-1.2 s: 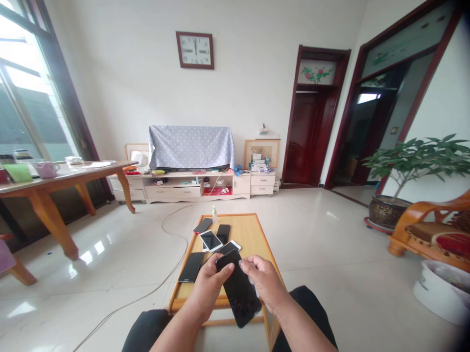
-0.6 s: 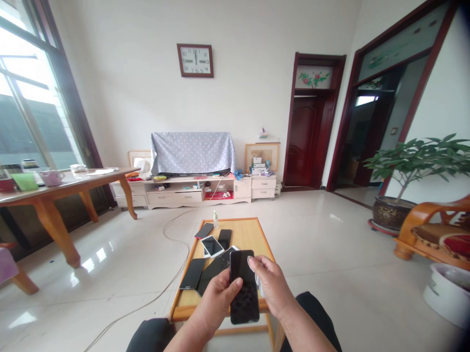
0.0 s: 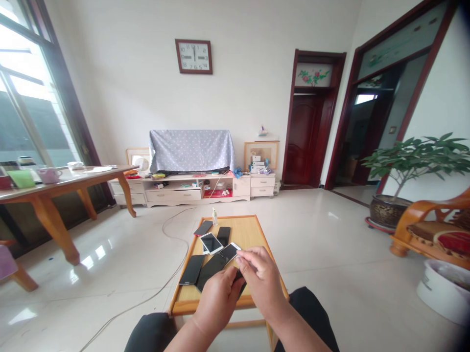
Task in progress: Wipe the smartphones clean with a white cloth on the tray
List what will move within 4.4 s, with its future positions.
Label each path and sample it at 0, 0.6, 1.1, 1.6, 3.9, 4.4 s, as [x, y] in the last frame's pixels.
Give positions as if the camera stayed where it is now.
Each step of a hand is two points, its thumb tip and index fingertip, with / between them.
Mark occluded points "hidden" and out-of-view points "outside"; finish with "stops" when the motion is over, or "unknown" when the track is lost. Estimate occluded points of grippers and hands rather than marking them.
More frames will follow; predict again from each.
black smartphone: [240, 279] [240, 282] [237, 281] [235, 280] [219, 267] [226, 262]
small white cloth: [238, 255] [245, 248] [237, 250] [230, 251] [233, 280] [247, 273]
left hand: [243, 280]/[243, 283] [242, 276]/[243, 282] [237, 269]/[240, 274] [228, 264]/[236, 267] [212, 256]/[219, 258] [219, 252]/[223, 254]
right hand: [245, 258]/[240, 253] [246, 248]/[247, 252] [242, 257]/[236, 256] [238, 258]/[232, 258] [240, 281]/[240, 286] [247, 262]/[245, 263]

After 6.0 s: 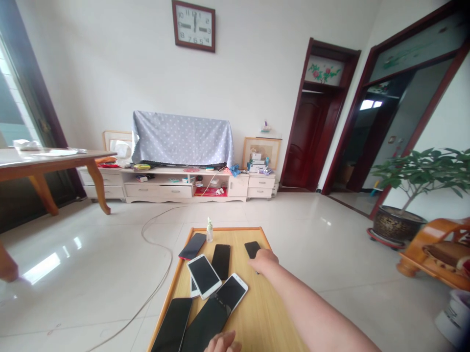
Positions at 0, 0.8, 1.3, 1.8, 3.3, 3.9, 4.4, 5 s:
large black smartphone: [206, 326] [206, 326] [206, 326] [206, 326] [229, 325] [250, 336] [242, 338] [241, 334]
small white cloth: hidden [263, 267] outside hidden outside outside outside outside
right hand: [252, 264]/[258, 261] [266, 258]/[265, 265] outside outside outside outside outside outside

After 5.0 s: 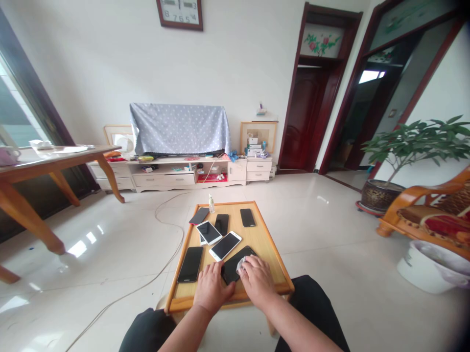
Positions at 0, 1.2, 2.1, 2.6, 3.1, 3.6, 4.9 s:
large black smartphone: [236, 266] [237, 264] [235, 264] [237, 263] [239, 257] [242, 250] [241, 257]
small white cloth: [242, 265] [234, 262] [243, 251] [251, 252] [255, 241] [232, 257] [247, 265]
left hand: [231, 282]/[225, 264] [227, 281]/[221, 257] [228, 280]/[222, 258] [229, 279]/[226, 263] [230, 268]/[228, 269] [229, 266]/[230, 262] [234, 287]/[236, 282]
right hand: [242, 269]/[241, 268] [237, 268]/[230, 261] [244, 259]/[242, 249] [254, 256]/[248, 256] [257, 240]/[256, 244] [237, 255]/[235, 259] [257, 265]/[256, 271]

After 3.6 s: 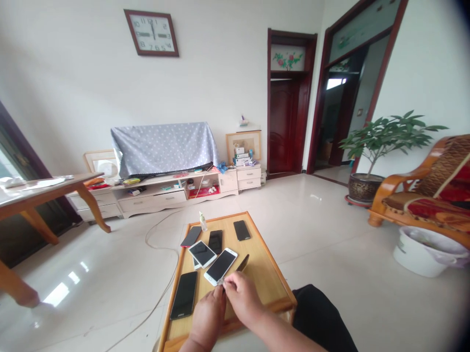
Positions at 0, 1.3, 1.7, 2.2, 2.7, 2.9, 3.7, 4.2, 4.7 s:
large black smartphone: [238, 270] [235, 301] [233, 316] [247, 315] [236, 298] [230, 284] [233, 287] [238, 286] [236, 284]
small white cloth: [224, 284] [233, 299] [240, 290] [273, 255] [276, 265] [249, 306] [254, 266] [255, 266] [267, 305]
left hand: [223, 294]/[225, 287] [218, 330]/[223, 320] [215, 345]/[221, 330] [216, 343]/[224, 332] [210, 329]/[217, 320] [210, 320]/[215, 313] [213, 319]/[217, 311] [228, 328]/[229, 312] [206, 310]/[199, 282]
right hand: [229, 280]/[227, 285] [242, 298]/[244, 303] [249, 289]/[250, 296] [279, 255]/[275, 259] [280, 262]/[277, 266] [253, 302]/[253, 304] [249, 275]/[255, 279] [260, 254]/[261, 258] [266, 282]/[266, 274]

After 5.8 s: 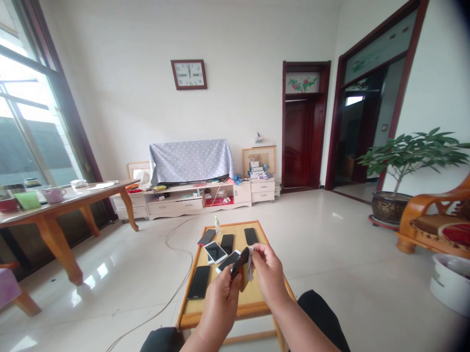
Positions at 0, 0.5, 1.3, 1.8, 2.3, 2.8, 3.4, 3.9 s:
large black smartphone: [239, 266] [242, 270] [241, 278] [240, 284] [241, 284] [239, 287] [244, 289] [237, 290]
small white cloth: [250, 262] [253, 264] [237, 255] [231, 258] [236, 250] [244, 264] [243, 250] [231, 271]
left hand: [242, 275]/[244, 272] [239, 279]/[242, 268] [247, 273]/[250, 267] [244, 275]/[247, 267] [241, 275]/[243, 270] [231, 273]/[234, 275] [235, 273]/[240, 268] [231, 273]/[235, 275]
right hand: [252, 251]/[251, 251] [250, 246]/[250, 248] [240, 262]/[239, 262] [236, 260]/[239, 264] [239, 258]/[242, 262] [240, 255]/[241, 256] [242, 256]/[245, 257] [241, 275]/[237, 279]

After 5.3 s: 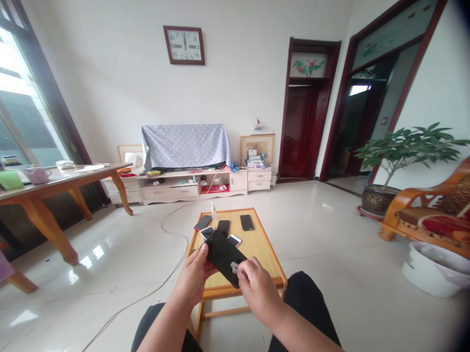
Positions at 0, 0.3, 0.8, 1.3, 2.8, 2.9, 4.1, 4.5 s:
large black smartphone: [226, 259] [232, 254] [237, 269] [224, 252] [254, 247] [253, 242] [252, 213] [253, 213]
small white cloth: [234, 267] [234, 248] [241, 236] [237, 251] [269, 248] [272, 237] [268, 229] [267, 229]
left hand: [209, 246]/[217, 247] [227, 251]/[233, 256] [227, 253]/[233, 257] [209, 246]/[216, 246] [250, 261]/[249, 241] [250, 254]/[247, 237] [257, 215]/[248, 213] [260, 214]/[248, 212]
right hand: [242, 274]/[239, 278] [242, 255]/[238, 255] [244, 247]/[240, 248] [241, 258]/[238, 262] [268, 233]/[268, 240] [272, 227]/[272, 235] [271, 221]/[270, 228] [270, 221]/[269, 228]

